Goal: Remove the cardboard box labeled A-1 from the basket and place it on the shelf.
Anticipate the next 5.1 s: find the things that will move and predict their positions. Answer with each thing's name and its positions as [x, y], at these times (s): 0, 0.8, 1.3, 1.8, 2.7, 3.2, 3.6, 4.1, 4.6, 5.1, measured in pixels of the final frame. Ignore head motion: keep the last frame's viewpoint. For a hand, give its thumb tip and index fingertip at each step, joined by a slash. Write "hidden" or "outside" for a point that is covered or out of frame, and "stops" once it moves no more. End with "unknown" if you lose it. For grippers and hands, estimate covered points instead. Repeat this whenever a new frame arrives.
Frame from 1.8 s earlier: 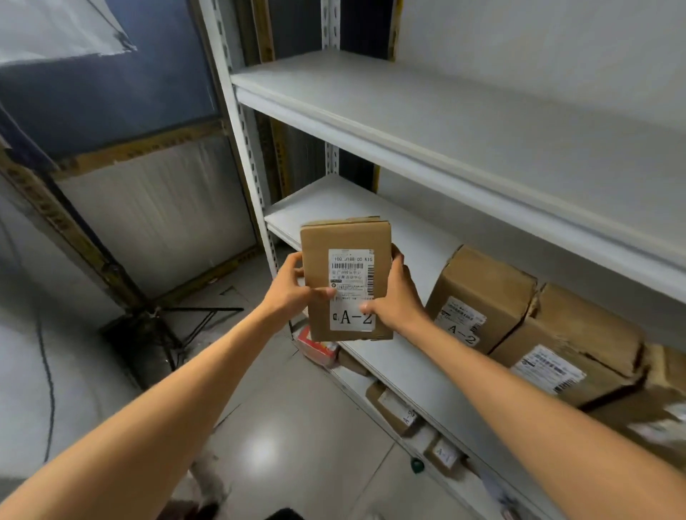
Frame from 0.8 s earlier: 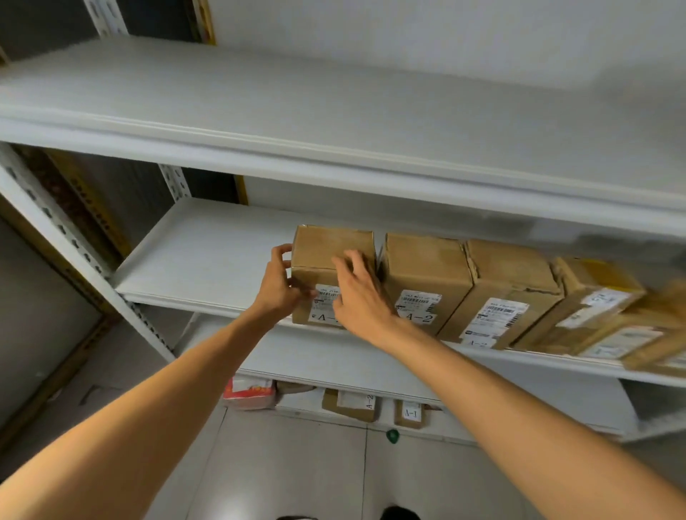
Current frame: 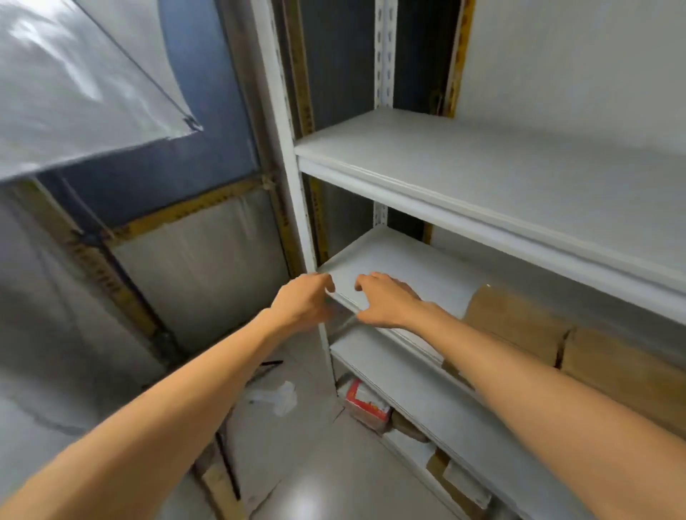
left hand: [334, 308]/[332, 286] outside unknown
right hand: [356, 313]/[356, 288] outside unknown

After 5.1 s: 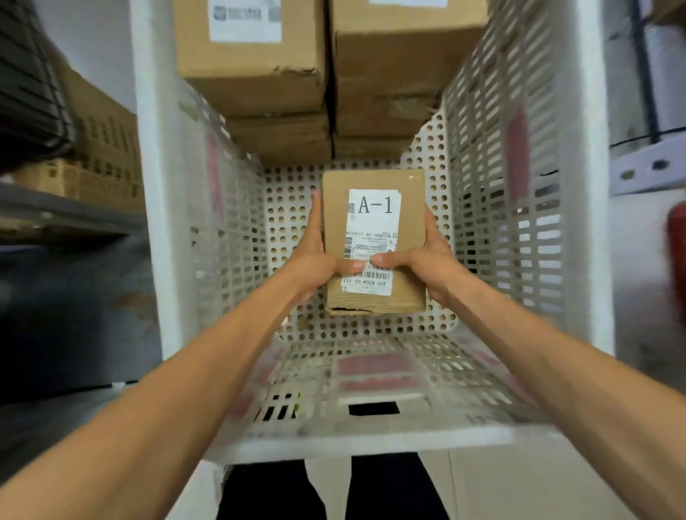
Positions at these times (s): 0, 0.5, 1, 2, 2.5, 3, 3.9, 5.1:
cardboard box with large A-1 label: [374, 241] [433, 197] hidden hidden hidden hidden hidden hidden
left hand: [363, 272]/[319, 194] [364, 294]/outside unknown
right hand: [371, 266]/[402, 203] [396, 319]/[627, 97] unknown

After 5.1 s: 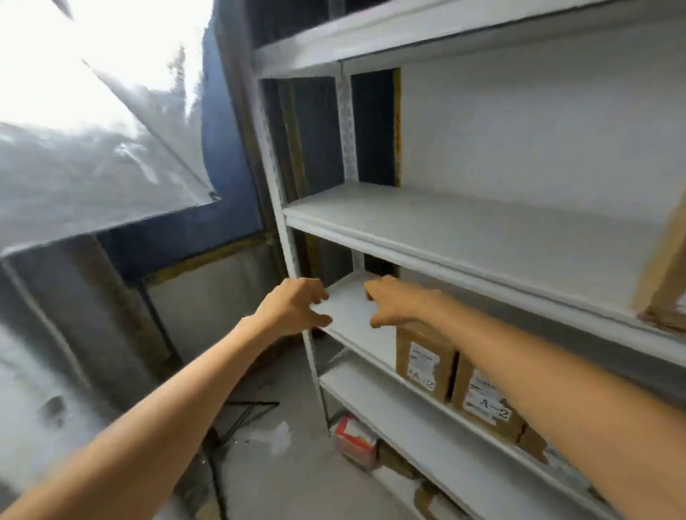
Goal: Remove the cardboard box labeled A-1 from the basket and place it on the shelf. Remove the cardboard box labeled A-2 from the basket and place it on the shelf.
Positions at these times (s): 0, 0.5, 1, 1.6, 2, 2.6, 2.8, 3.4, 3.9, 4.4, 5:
left hand: [332, 320]/[328, 299] outside unknown
right hand: [369, 321]/[371, 300] outside/[191, 496] unknown

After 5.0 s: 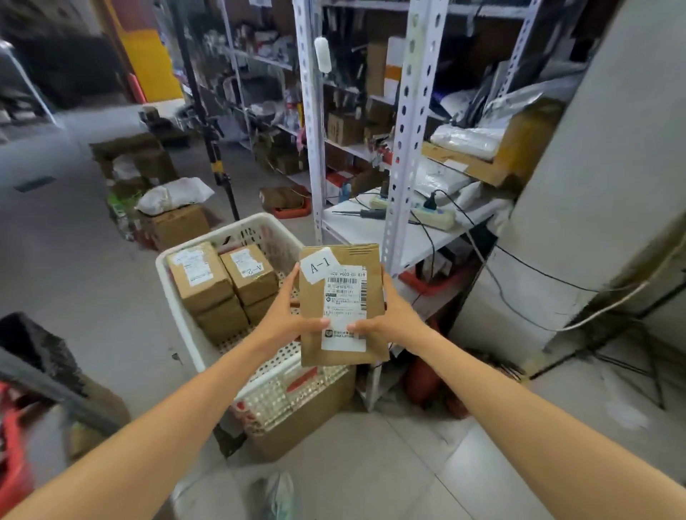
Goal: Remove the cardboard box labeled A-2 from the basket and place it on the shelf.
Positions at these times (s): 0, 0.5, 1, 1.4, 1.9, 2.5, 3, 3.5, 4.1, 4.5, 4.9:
cardboard box with tilted A-1 sticker: [343, 305] [517, 304] outside hidden hidden hidden hidden hidden hidden hidden hidden
left hand: [330, 325]/[302, 267] [506, 318]/[492, 250] outside outside unknown
right hand: [347, 330]/[374, 265] [515, 331]/[592, 282] outside unknown

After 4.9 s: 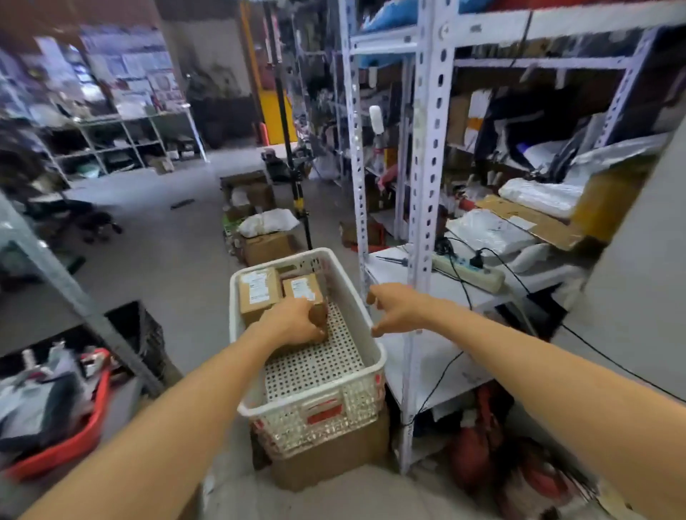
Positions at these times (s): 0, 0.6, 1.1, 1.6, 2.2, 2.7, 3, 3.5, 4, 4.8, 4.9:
taped cardboard box with A-2 corner sticker: [259, 293] [259, 293] [259, 293] [259, 293] [257, 292] [262, 273] [264, 259] [289, 287] [352, 389] outside outside
left hand: [324, 334]/[312, 318] [236, 316]/[232, 307] [240, 283]/[233, 276] [244, 294]/[236, 285] [255, 301]/[237, 290] [254, 279]/[244, 256] [257, 264]/[244, 238] [277, 298]/[273, 257] [338, 401]/[349, 338] outside outside
right hand: [367, 332]/[368, 304] [284, 305]/[285, 290] [287, 274]/[286, 263] [277, 287]/[280, 278] [255, 295]/[273, 286] [261, 286]/[278, 271] [262, 267]/[283, 250] [289, 302]/[314, 273] [348, 414]/[400, 378] outside outside

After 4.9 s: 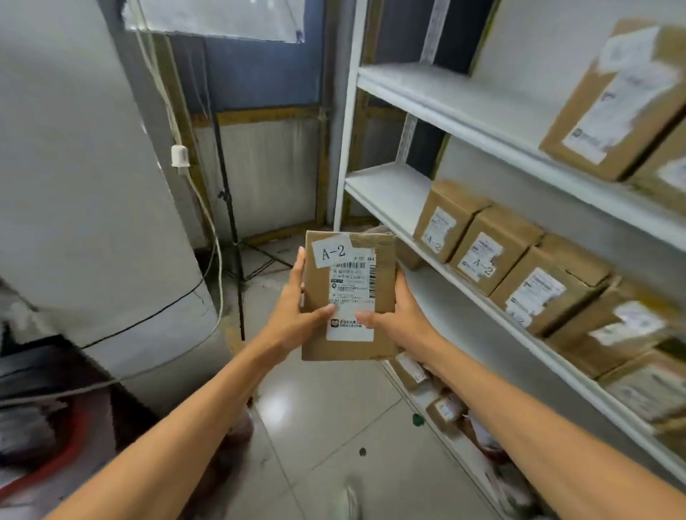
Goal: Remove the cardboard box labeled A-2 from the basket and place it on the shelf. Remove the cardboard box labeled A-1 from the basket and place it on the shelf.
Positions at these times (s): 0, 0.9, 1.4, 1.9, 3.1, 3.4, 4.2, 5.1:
taped cardboard box with A-2 corner sticker: [349, 296] [386, 179] [400, 160] [408, 148] [413, 172] hidden hidden hidden
left hand: [339, 306]/[303, 245] [377, 193]/[371, 176] [393, 178]/[393, 165] [393, 190]/[397, 170] [281, 219]/[268, 211] [215, 330]/[190, 330] outside unknown
right hand: [354, 313]/[383, 258] [383, 207]/[411, 190] [399, 187]/[434, 178] [399, 173]/[424, 147] [293, 214]/[287, 203] [230, 299]/[203, 288] outside outside

